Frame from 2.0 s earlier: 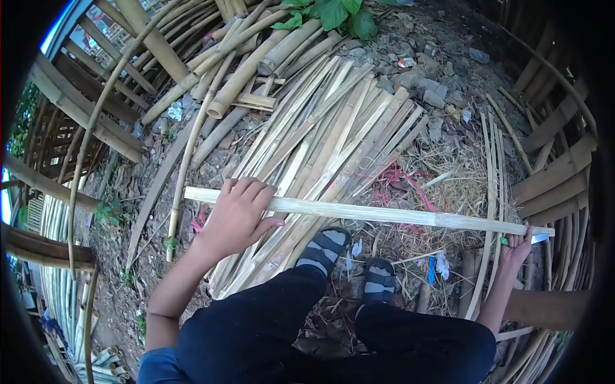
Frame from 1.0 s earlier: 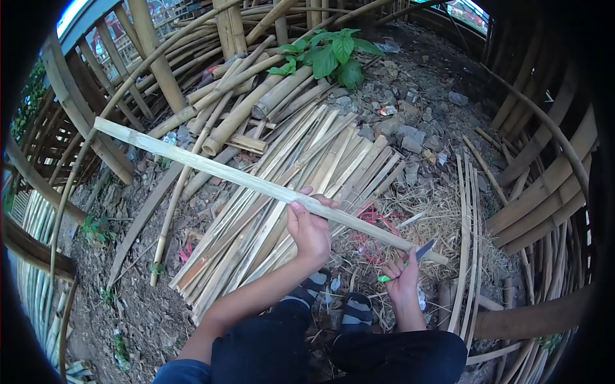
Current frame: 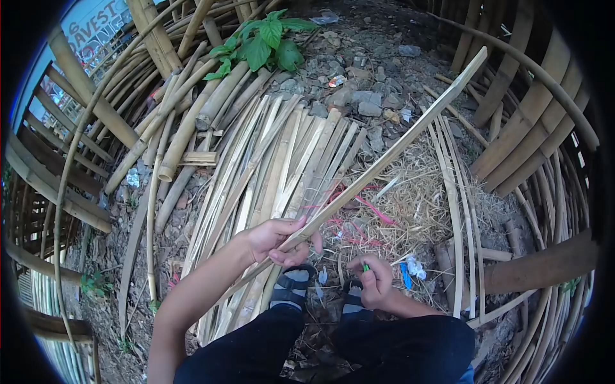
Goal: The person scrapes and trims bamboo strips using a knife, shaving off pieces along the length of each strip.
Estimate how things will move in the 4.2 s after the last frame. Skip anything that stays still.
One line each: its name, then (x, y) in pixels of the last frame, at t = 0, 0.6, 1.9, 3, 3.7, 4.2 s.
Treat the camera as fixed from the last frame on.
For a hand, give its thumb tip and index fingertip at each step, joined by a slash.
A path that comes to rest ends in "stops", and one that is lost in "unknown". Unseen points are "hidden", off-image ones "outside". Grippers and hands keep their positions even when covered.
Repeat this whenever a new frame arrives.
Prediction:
long pale bamboo strip: (336, 205) (355, 231) (348, 220) (353, 224) (352, 225) (359, 221)
knife with green handle: (365, 267) (327, 265) (344, 259) (334, 274) (339, 265) (361, 254)
left hand: (305, 211)/(318, 250) (326, 252)/(328, 268) (316, 256)/(319, 273) (318, 260)/(316, 281) (321, 264)/(319, 280) (319, 268)/(315, 285)
right hand: (360, 271)/(353, 265) (329, 272)/(336, 270) (341, 264)/(358, 264) (331, 288)/(341, 279) (335, 273)/(355, 268) (360, 258)/(380, 256)

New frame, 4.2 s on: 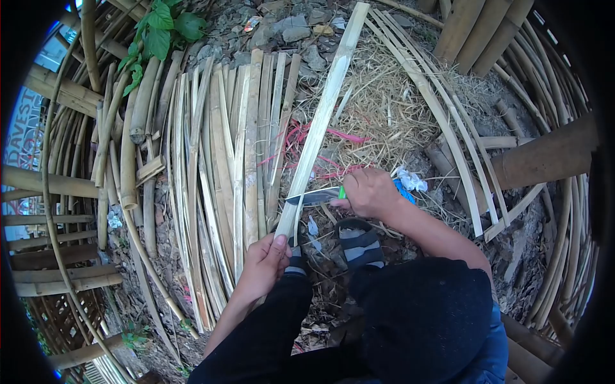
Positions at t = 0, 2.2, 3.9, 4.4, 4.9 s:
long pale bamboo strip: (307, 158) (327, 164) (308, 163) (328, 165) (335, 168)
knife with green handle: (331, 195) (386, 111) (365, 155) (321, 208) (372, 129)
left hand: (282, 234)/(289, 254) (278, 259)/(281, 281) (271, 252)/(278, 271) (279, 256)/(283, 276) (282, 260)/(284, 281)
right hand: (331, 200)/(356, 188) (385, 118)/(407, 109) (360, 167)/(373, 175) (320, 219)/(337, 210) (373, 137)/(394, 135)

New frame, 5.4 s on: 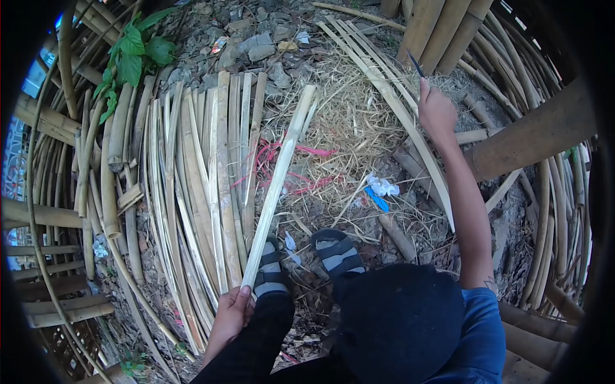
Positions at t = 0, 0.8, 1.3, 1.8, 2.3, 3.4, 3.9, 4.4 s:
long pale bamboo strip: (274, 192) (279, 190) (270, 192) (274, 202) (276, 196) (282, 190) (279, 197) (257, 183)
knife with green handle: (420, 72) (273, 245) (282, 216) (297, 192) (307, 167) (278, 212) (297, 165) hidden
left hand: (245, 285)/(252, 304) (257, 273)/(261, 286) (252, 273)/(256, 287) (254, 276)/(257, 290) (254, 278)/(256, 291) (256, 278)/(258, 290) (256, 278)/(254, 290) (243, 278)/(247, 293)
right hand: (422, 85)/(427, 103) (273, 252)/(293, 242) (282, 220)/(302, 219) (298, 198)/(312, 190) (308, 172)/(326, 170) (286, 217)/(296, 207) (302, 170)/(321, 166) (371, 102)/(372, 123)

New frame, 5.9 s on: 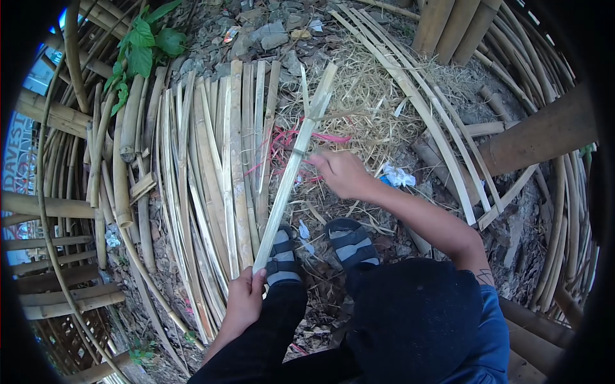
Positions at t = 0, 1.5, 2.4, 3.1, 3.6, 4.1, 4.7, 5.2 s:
long pale bamboo strip: (289, 178) (296, 177) (296, 175) (285, 201) (286, 211) (286, 225) (280, 241) (270, 233)
knife with green handle: (307, 154) (306, 192) (338, 147) (298, 201) (305, 198) (309, 206) (300, 216) (292, 225)
left hand: (263, 270)/(263, 283) (265, 272)/(267, 289) (264, 269)/(269, 287) (287, 218)/(292, 220) (283, 221)/(289, 239) (283, 234)/(285, 255) (274, 255)/(277, 277) (268, 244)/(275, 265)
right hand: (311, 158)/(327, 167) (309, 193)/(324, 180) (324, 147)/(327, 149) (286, 210)/(290, 210) (304, 211)/(323, 203) (305, 217)/(332, 193) (372, 105)/(381, 139) (293, 233)/(309, 226)

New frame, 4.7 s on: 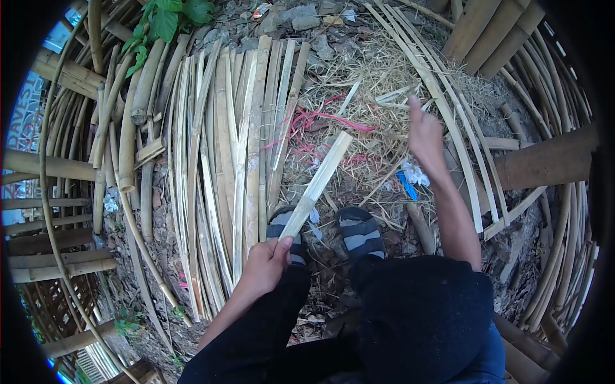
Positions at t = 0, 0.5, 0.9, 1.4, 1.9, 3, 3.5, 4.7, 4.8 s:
long pale bamboo strip: (296, 221) (287, 211) (293, 212) (293, 219) (282, 217) (282, 219) (283, 211) (313, 208) (313, 206)
knife with green handle: (321, 197) (312, 205) (320, 197) (329, 197) (344, 179) hidden hidden (315, 224) (320, 217)
left hand: (289, 234)/(287, 258) (284, 221)/(288, 245) (291, 225)/(290, 247) (289, 232)/(289, 257) (282, 228)/(282, 253) (280, 232)/(280, 254) (280, 226)/(285, 247) (304, 212)/(306, 234) (301, 214)/(304, 237)
right hand: (408, 98)/(409, 133) (313, 213)/(328, 208) (319, 203)/(339, 195) (330, 198)/(355, 189) (346, 186)/(354, 188) (387, 125)/(395, 140) (348, 182)/(343, 194) (314, 230)/(344, 219) (317, 221)/(349, 213)

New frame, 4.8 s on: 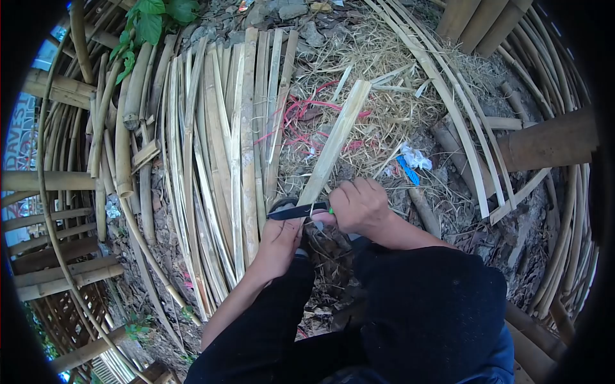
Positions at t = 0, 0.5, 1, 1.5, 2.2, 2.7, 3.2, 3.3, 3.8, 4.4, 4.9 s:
long pale bamboo strip: (307, 199) (303, 208) (307, 222) (302, 215) (294, 209) (290, 209) (295, 211) (294, 211) (294, 214) (291, 213) (284, 214)
knife with green handle: (315, 209) (329, 191) (327, 196) (326, 202) (361, 139) (363, 112) (312, 195) (311, 193) (316, 190) (352, 142) (412, 77)
left hand: (295, 208)/(300, 232) (292, 210)/(297, 235) (294, 228)/(292, 251) (298, 222)/(297, 243) (291, 224)/(287, 240) (291, 226)/(283, 243) (295, 225)/(287, 240) (295, 225)/(288, 242) (294, 223)/(285, 241) (291, 226)/(283, 243) (282, 228)/(279, 247)
right hand: (312, 215)/(346, 204) (324, 198)/(361, 185) (445, 88)/(434, 108) (323, 210)/(346, 201) (355, 147)/(381, 145) (369, 124)/(378, 138) (310, 204)/(330, 196) (309, 203)/(330, 196) (315, 198)/(335, 191) (348, 149)/(370, 147) (413, 87)/(420, 103)

